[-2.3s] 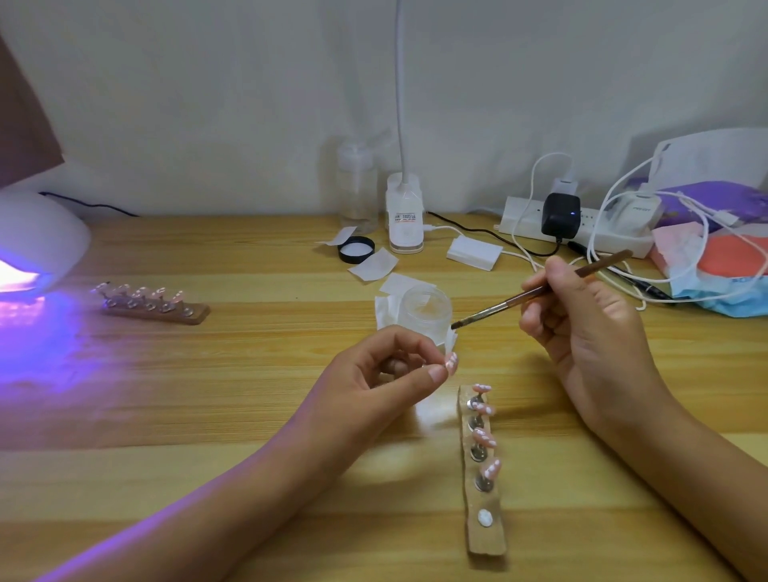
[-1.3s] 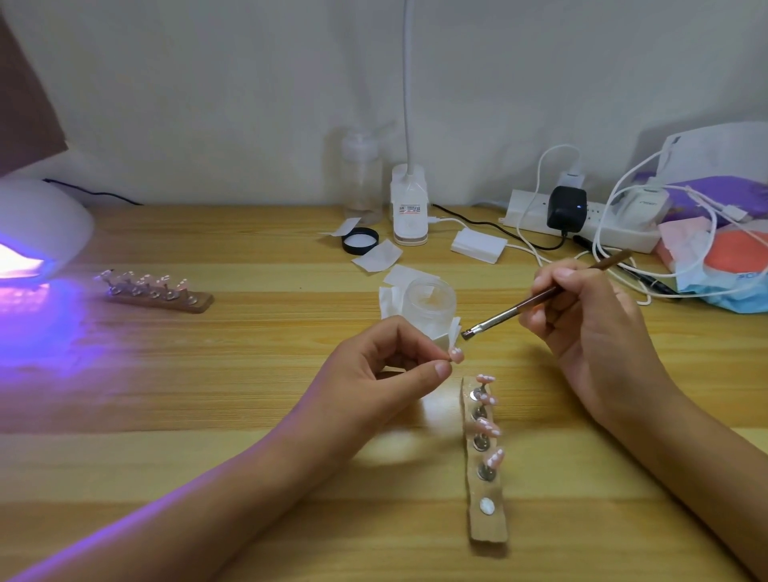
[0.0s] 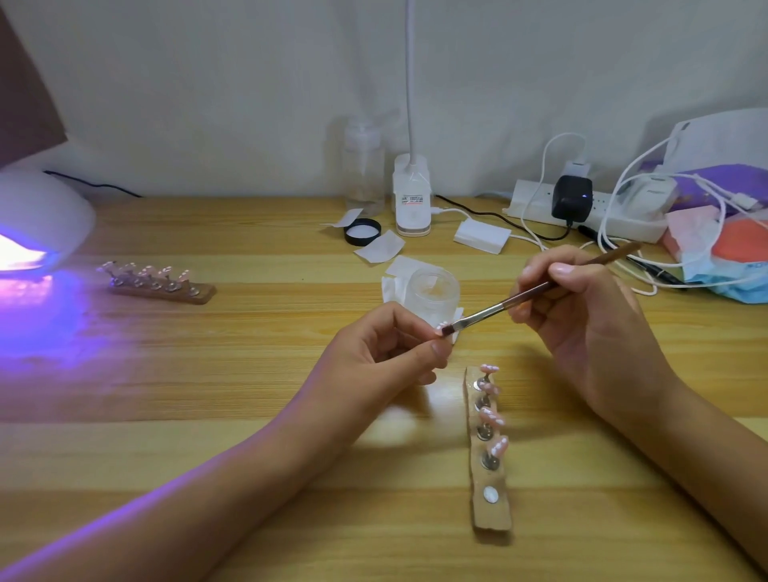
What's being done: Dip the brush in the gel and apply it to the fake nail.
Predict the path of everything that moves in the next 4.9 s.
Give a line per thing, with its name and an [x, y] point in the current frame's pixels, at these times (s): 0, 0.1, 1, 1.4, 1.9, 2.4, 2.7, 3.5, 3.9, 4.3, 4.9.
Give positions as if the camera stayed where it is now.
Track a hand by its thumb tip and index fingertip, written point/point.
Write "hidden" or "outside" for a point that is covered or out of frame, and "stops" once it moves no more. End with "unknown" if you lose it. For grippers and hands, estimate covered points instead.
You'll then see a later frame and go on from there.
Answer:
brown-handled nail brush: [542, 288] [542, 288] [528, 279] [536, 270] [555, 264] [562, 262] [564, 262] [573, 257] [589, 253] [545, 273] [517, 295]
large pink fake nail on metal stand: [442, 330] [440, 330] [444, 334] [436, 328] [445, 334] [508, 501] [498, 500] stops
small pink fake nail on metal stand: [496, 451] [496, 451] [496, 451] [496, 451] [496, 451] [496, 451] [496, 451] [506, 465] [433, 320] [360, 279] [376, 277]
left hand: [464, 350]/[445, 348] [452, 347]/[445, 345] [459, 348]/[448, 343] [449, 344]/[442, 341] [457, 349]/[449, 346] [518, 486]/[487, 482] [482, 478]/[483, 472] [505, 457]/[492, 452] [440, 332]/[443, 323] [365, 276]/[378, 279] [385, 283]/[398, 290]
right hand: [543, 272]/[526, 284] [542, 272]/[520, 279] [533, 259]/[511, 276] [539, 259]/[517, 269] [552, 246]/[533, 259] [556, 242]/[544, 257] [558, 243]/[542, 256] [556, 244]/[539, 249] [563, 249]/[550, 238] [522, 274]/[501, 268] [492, 299]/[471, 299]

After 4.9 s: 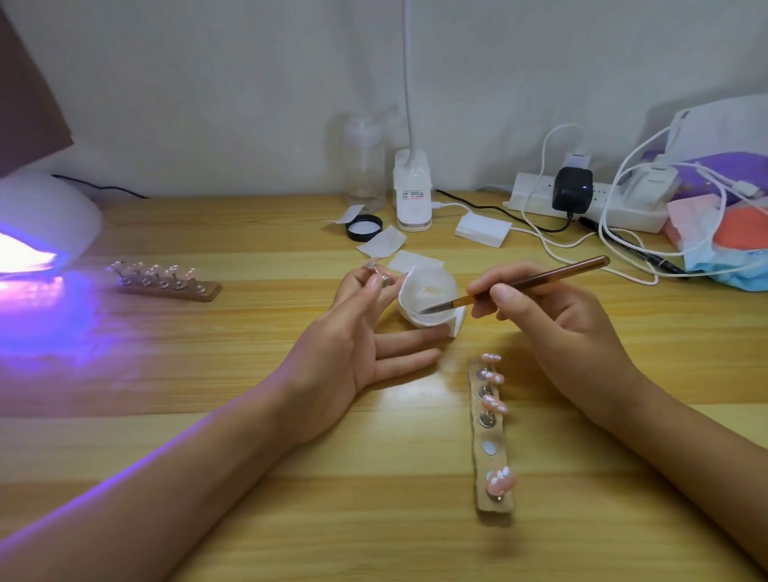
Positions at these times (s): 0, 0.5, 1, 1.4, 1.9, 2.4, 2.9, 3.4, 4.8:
brown-handled nail brush: [516, 286] [518, 300] [528, 293] [559, 253] [550, 261] [541, 260] [559, 259] [544, 281] [539, 287]
small pink fake nail on metal stand: [377, 271] [388, 275] [389, 278] [377, 269] [374, 276] [424, 305] [446, 330] [446, 332] [451, 347]
left hand: [386, 277]/[399, 283] [396, 281]/[409, 283] [398, 286]/[405, 284] [394, 277]/[401, 283] [387, 282]/[390, 287] [427, 329]/[421, 328] [448, 353]/[437, 347] [447, 354]/[438, 346] [442, 348]/[451, 349]
right hand: [492, 290]/[470, 290] [490, 298]/[468, 294] [501, 290]/[478, 295] [547, 242]/[523, 251] [542, 264]/[513, 254] [539, 259]/[512, 256] [559, 260]/[529, 256] [554, 277]/[537, 284] [543, 281]/[527, 292]

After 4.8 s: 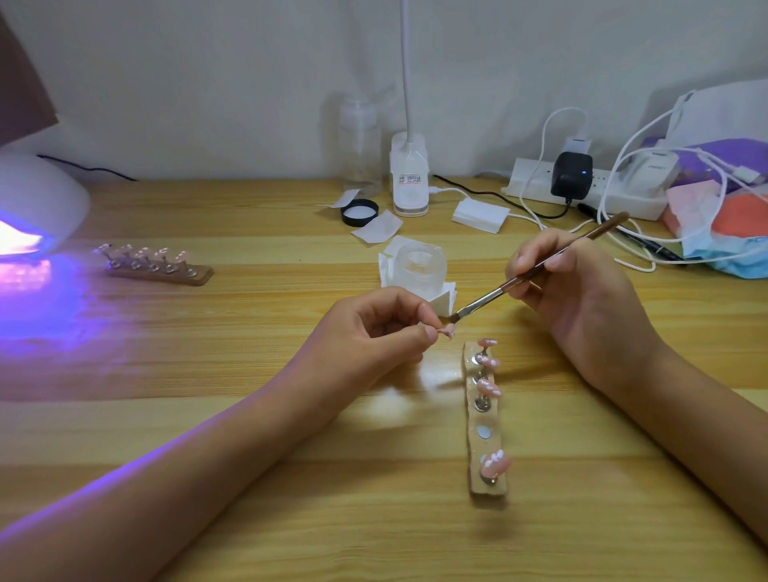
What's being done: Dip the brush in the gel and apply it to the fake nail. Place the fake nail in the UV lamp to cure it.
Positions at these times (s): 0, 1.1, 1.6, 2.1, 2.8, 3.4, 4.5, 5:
brown-handled nail brush: [536, 270] [538, 264] [537, 263] [569, 231] [492, 270] [487, 290] [480, 297] [480, 297]
small pink fake nail on metal stand: [446, 330] [449, 311] [436, 304] [426, 296] [490, 413] [491, 426] hidden hidden
cardboard strip holding fake nails: [484, 419] [484, 419] [484, 419] [484, 419] [484, 419] [484, 419] [488, 421] [669, 444]
left hand: [438, 331]/[447, 332] [444, 332]/[450, 323] [439, 325]/[446, 318] [436, 316]/[435, 301] [486, 431]/[482, 420] [418, 292]/[418, 291] [338, 272]/[327, 246] [556, 264]/[575, 239]
right hand: [541, 265]/[524, 275] [547, 258]/[533, 264] [543, 260]/[524, 266] [555, 230]/[538, 220] [507, 282]/[468, 258] [504, 296]/[464, 280] [505, 391]/[482, 354] [674, 436]/[638, 407]

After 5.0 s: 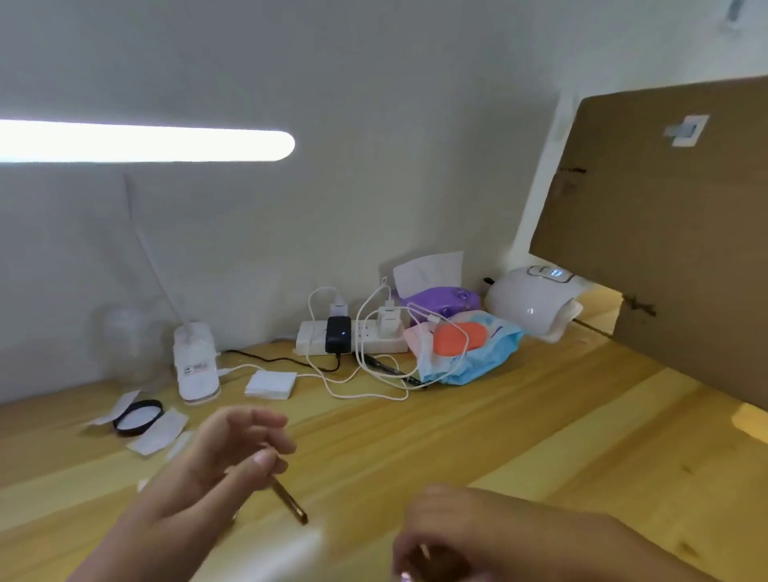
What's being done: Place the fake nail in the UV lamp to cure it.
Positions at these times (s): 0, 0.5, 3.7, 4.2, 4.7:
cardboard strip holding fake nails: [410, 576] [614, 353] hidden hidden hidden
left hand: [277, 462]/[293, 432] [503, 430]/[490, 421] unknown
right hand: [419, 561]/[394, 544] [622, 376]/[634, 376] unknown

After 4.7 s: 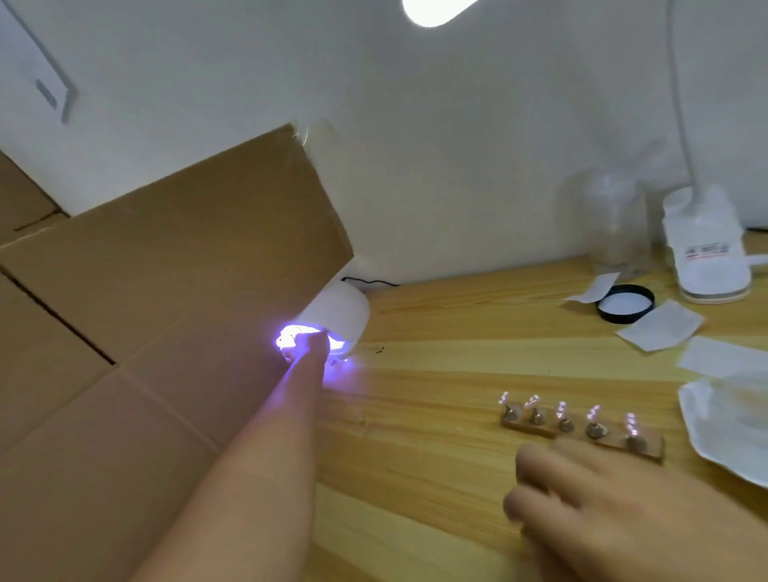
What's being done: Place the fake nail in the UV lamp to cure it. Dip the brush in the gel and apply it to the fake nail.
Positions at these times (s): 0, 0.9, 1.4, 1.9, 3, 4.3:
translucent gel jar wrapped in tissue: [746, 430] [746, 430] [746, 430] [746, 430] [746, 430] outside
wooden holder with fake nails: [580, 432] [577, 433] [573, 545] outside stops
rounded wooden holder with fake nails: hidden [321, 417] [497, 373] [509, 374] stops
pink white-dotted fake nail on metal stand: hidden hidden hidden outside outside [711, 407]

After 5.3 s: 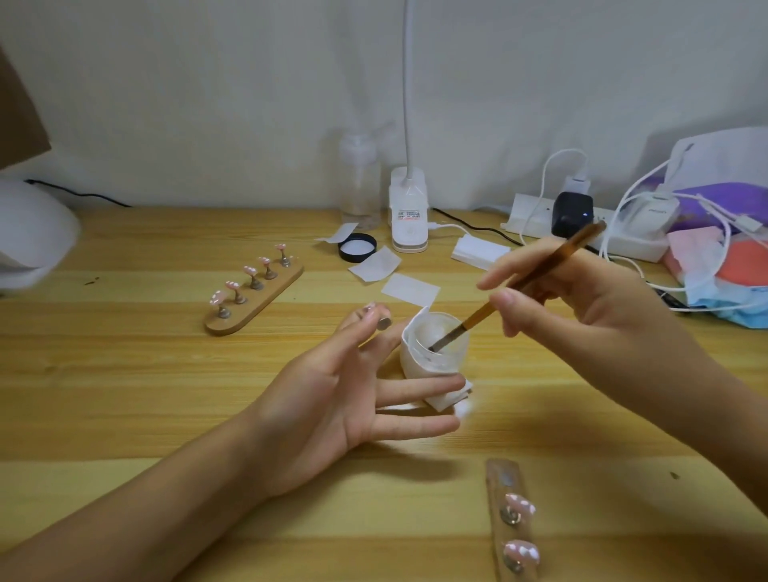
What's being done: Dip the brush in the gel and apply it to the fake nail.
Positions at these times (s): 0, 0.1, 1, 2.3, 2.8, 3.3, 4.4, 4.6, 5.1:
brown-handled nail brush: [517, 287] [533, 297] [535, 340] [587, 301] [582, 309] [589, 300] [570, 316] [568, 326] [554, 334]
pink white-dotted fake nail on metal stand: [374, 316] [375, 315] [403, 336] [397, 323] [397, 323] [389, 322] [459, 392] stops
left hand: [397, 319]/[396, 332] [397, 320]/[395, 330] [412, 333]/[434, 337] [415, 329]/[414, 338] [415, 328]/[414, 338] [419, 333]/[406, 328] [459, 412]/[460, 400] stops
right hand: [501, 299]/[481, 286] [510, 304]/[493, 299] [506, 337]/[494, 336] [600, 292]/[569, 284] [596, 308]/[566, 304] [605, 293]/[579, 292] [559, 312]/[558, 313] [563, 322]/[558, 325] [548, 327]/[543, 334]

